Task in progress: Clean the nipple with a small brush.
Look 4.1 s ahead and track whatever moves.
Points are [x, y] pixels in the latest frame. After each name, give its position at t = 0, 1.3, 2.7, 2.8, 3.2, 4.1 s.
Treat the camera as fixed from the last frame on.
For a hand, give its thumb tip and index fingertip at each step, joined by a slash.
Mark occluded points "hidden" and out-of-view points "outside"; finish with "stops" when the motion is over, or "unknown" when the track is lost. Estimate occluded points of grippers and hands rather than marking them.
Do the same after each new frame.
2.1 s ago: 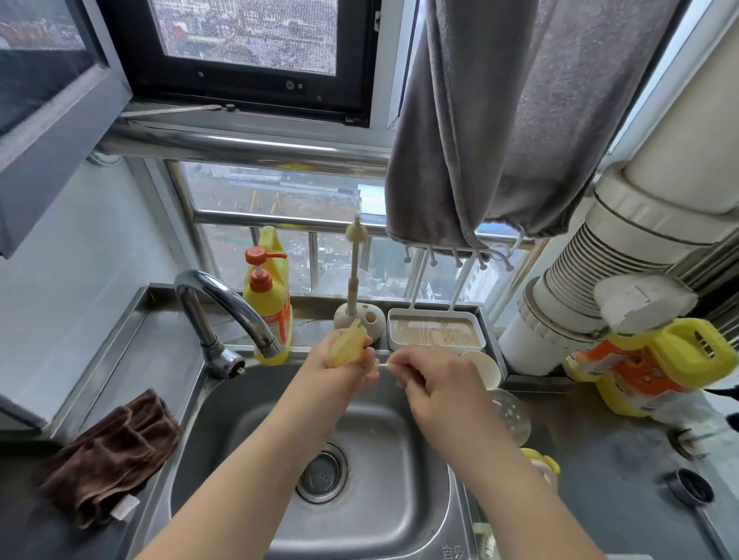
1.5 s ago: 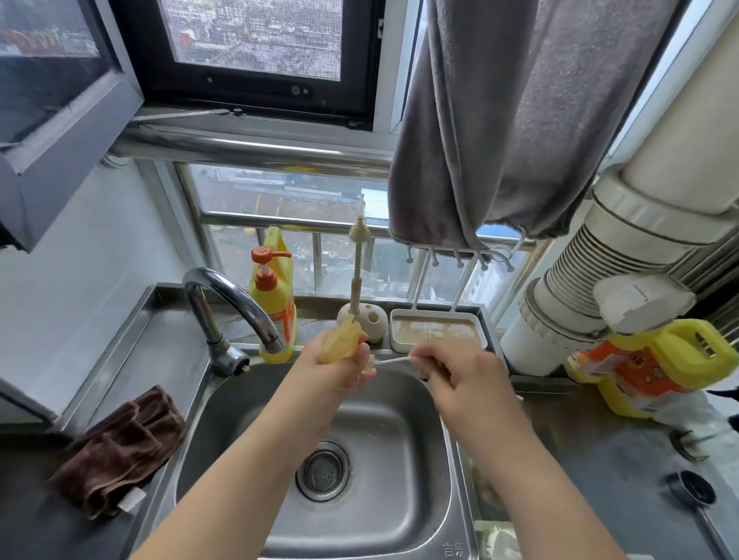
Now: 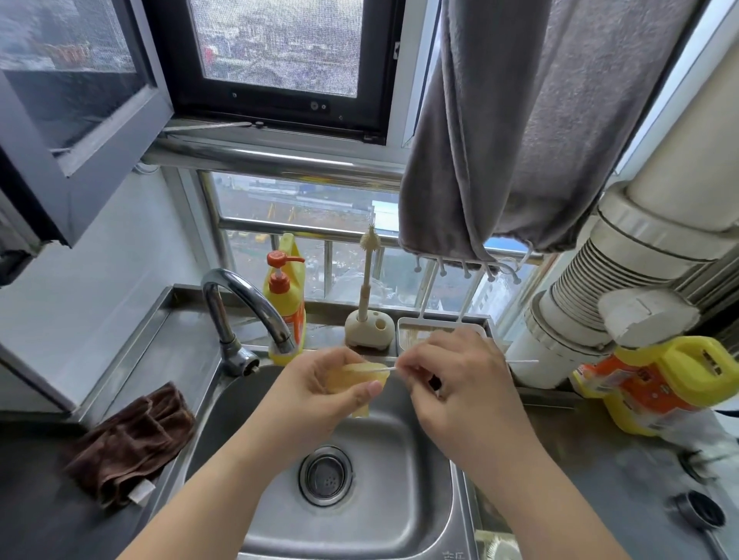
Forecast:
yellow silicone nipple: [354, 379] [362, 345] [371, 352] [375, 351] [379, 347] [373, 350]
small thin white brush: [433, 366] [419, 344] [445, 335] [430, 337] [444, 332] [454, 334]
left hand: [385, 387]/[382, 378] [366, 351]/[364, 357] [384, 358]/[373, 358] [388, 358]/[373, 358] [387, 358]/[374, 359] [398, 359]/[376, 354]
right hand: [405, 376]/[401, 376] [421, 348]/[422, 352] [425, 342]/[420, 350] [414, 349]/[408, 352] [416, 344]/[413, 346] [427, 344]/[427, 350]

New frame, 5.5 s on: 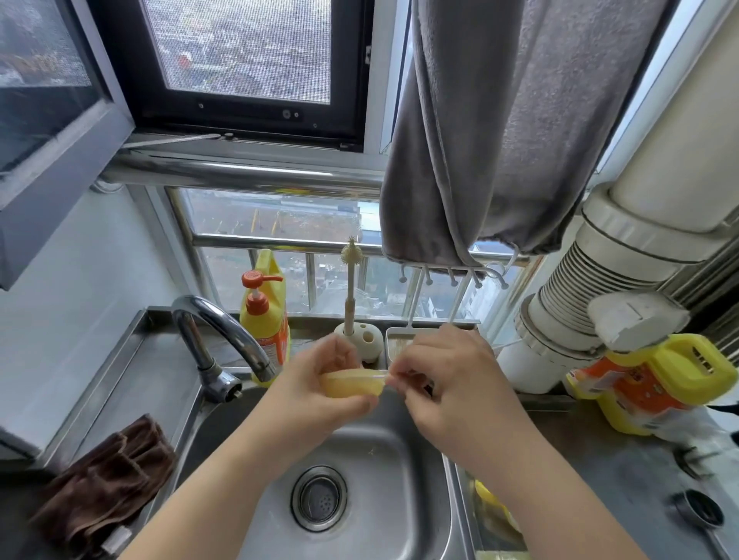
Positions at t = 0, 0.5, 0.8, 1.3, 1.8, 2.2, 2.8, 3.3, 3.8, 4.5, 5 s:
yellow silicone nipple: [353, 382] [356, 381] [358, 380] [342, 366] [358, 386] [349, 378] [357, 387] [359, 382] [365, 377] [362, 387] [353, 390]
small thin white brush: [421, 366] [440, 368] [440, 366] [442, 365] [440, 369] [449, 369] [413, 383] [390, 381] [388, 385] stops
left hand: [380, 405]/[362, 384] [389, 396]/[371, 392] [385, 395]/[372, 391] [377, 384]/[368, 366] [389, 398]/[383, 385] [370, 388]/[370, 364] [370, 394]/[356, 392] [360, 390]/[356, 385] [353, 374]/[364, 368] [374, 401]/[367, 387] [379, 392]/[373, 389]
right hand: [392, 380]/[395, 384] [406, 378]/[412, 386] [408, 377]/[415, 383] [400, 369]/[407, 372] [400, 377]/[417, 385] [414, 378]/[423, 387] [394, 365]/[402, 381] [389, 379]/[398, 405] [381, 383]/[386, 407] [385, 381]/[389, 407] [389, 385]/[404, 412]

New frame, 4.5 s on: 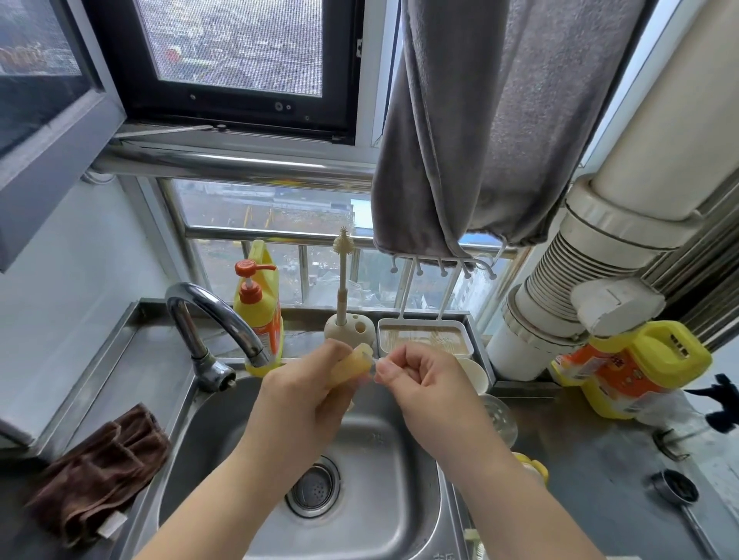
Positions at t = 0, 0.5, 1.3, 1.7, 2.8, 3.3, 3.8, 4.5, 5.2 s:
yellow silicone nipple: [352, 365] [344, 367] [361, 364] [362, 359] [320, 391] [326, 396] [327, 400] [335, 405] [342, 406]
small thin white brush: [376, 369] [380, 367] [378, 354] [380, 361] [400, 414] [397, 395] [385, 403] [409, 383] [351, 400]
left hand: [364, 378]/[357, 365] [368, 368]/[364, 367] [369, 372]/[364, 377] [366, 373]/[365, 374] [369, 408]/[338, 348] [360, 435]/[348, 367] [363, 446]/[352, 369] [370, 451]/[359, 374] [370, 446]/[367, 385]
right hand: [375, 360]/[379, 385] [379, 365]/[393, 390] [382, 355]/[391, 377] [381, 357]/[388, 379] [352, 389]/[346, 392] [361, 386]/[365, 392] [377, 397]/[372, 402] [374, 367]/[365, 359] [357, 401]/[349, 399]

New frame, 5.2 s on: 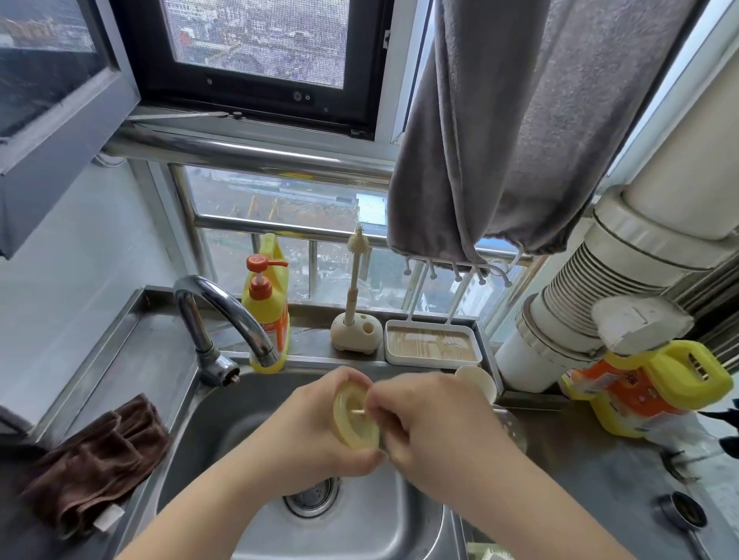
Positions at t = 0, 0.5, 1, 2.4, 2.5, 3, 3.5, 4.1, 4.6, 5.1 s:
yellow silicone nipple: [356, 417] [360, 414] [373, 416] [373, 422] [374, 422] [386, 420] [460, 508] [487, 516] [490, 511] [507, 526]
small thin white brush: [367, 412] [365, 397] [378, 388] [387, 418] [417, 404] [452, 428] outside outside [538, 556] [572, 550]
yellowish silicone straw tube: [483, 548] [483, 548] [483, 548] [483, 548] [483, 548] [483, 548] [483, 548] [483, 548] [483, 548] [491, 521]
left hand: [384, 461]/[382, 395] [392, 457]/[389, 391] [402, 465]/[398, 395] [398, 475]/[400, 416] [396, 470]/[399, 411] [411, 461]/[402, 417] [486, 521]/[463, 512] [484, 530]/[495, 498] [480, 520]/[477, 504] [514, 521]/[511, 519]
right hand: [375, 415]/[364, 411] [379, 408]/[375, 413] [395, 397]/[386, 402] [399, 420]/[402, 424] [419, 407]/[419, 413] [419, 426]/[421, 429] outside outside/[531, 547] [542, 555]/[536, 553] [549, 544]/[547, 536]

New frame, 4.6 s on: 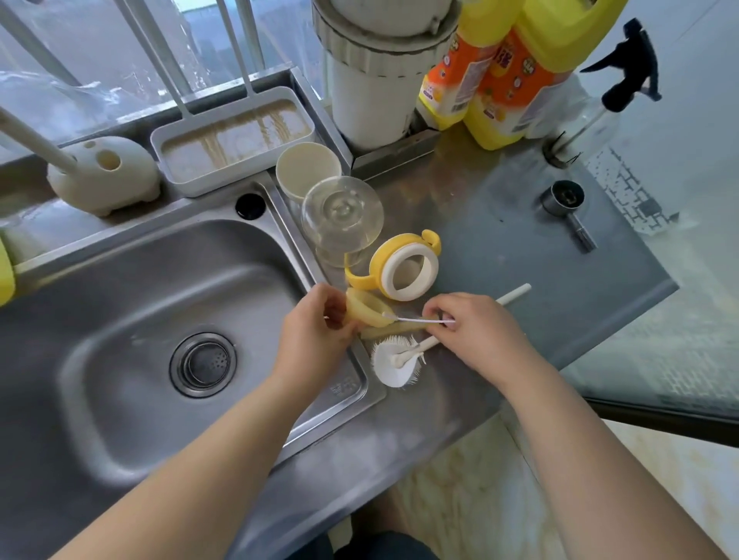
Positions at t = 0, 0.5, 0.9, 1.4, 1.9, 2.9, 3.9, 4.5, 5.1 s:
small thin white brush: [427, 321] [445, 319] [213, 262] outside outside outside outside outside outside
yellowish silicone straw tube: [390, 330] [369, 319] [200, 261] outside outside outside outside outside outside
left hand: [360, 322]/[350, 311] [375, 323]/[375, 319] [150, 293]/[166, 306] outside outside unknown
right hand: [431, 318]/[425, 319] [420, 324]/[416, 318] [214, 254]/[223, 244] outside outside outside outside outside outside

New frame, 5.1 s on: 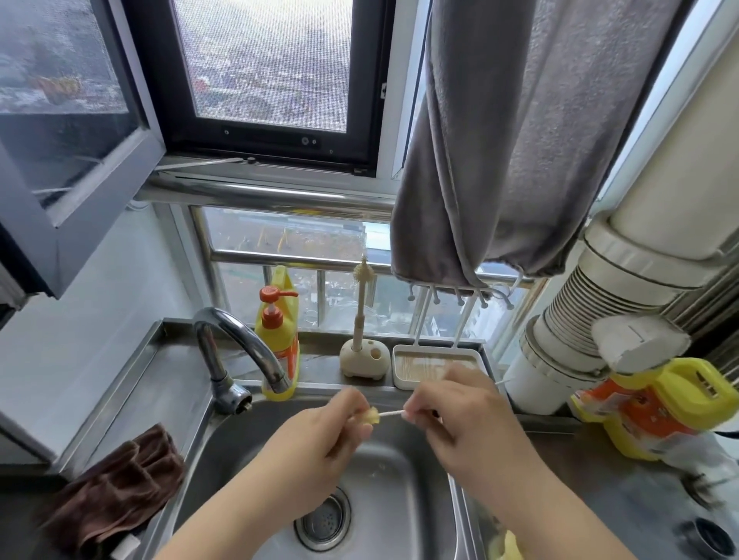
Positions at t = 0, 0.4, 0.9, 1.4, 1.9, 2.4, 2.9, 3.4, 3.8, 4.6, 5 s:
small thin white brush: [406, 411] [408, 412] [410, 408] [413, 407] [437, 408] [410, 415] [409, 418] [409, 420] [416, 412] [446, 394] [414, 392]
yellowish silicone straw tube: [365, 417] [373, 422] [373, 420] [375, 421] [380, 426] [376, 424] [376, 431] [376, 428] [383, 418] [383, 418] [373, 409]
left hand: [373, 421]/[366, 421] [374, 410]/[368, 430] [371, 415]/[368, 415] [379, 415]/[367, 434] [384, 420]/[372, 425] [379, 413]/[362, 439] [379, 424]/[363, 447] [387, 444]/[377, 427] [384, 426]/[380, 422] [379, 419]/[366, 420] [369, 416]/[373, 432]
right hand: [416, 418]/[413, 416] [420, 412]/[419, 417] [418, 416]/[416, 414] [419, 413]/[418, 413] [419, 434]/[414, 433] [424, 422]/[418, 427] [422, 429]/[417, 432] [418, 433]/[415, 433] [430, 423]/[426, 426] [418, 419]/[415, 425] [430, 397]/[424, 401]

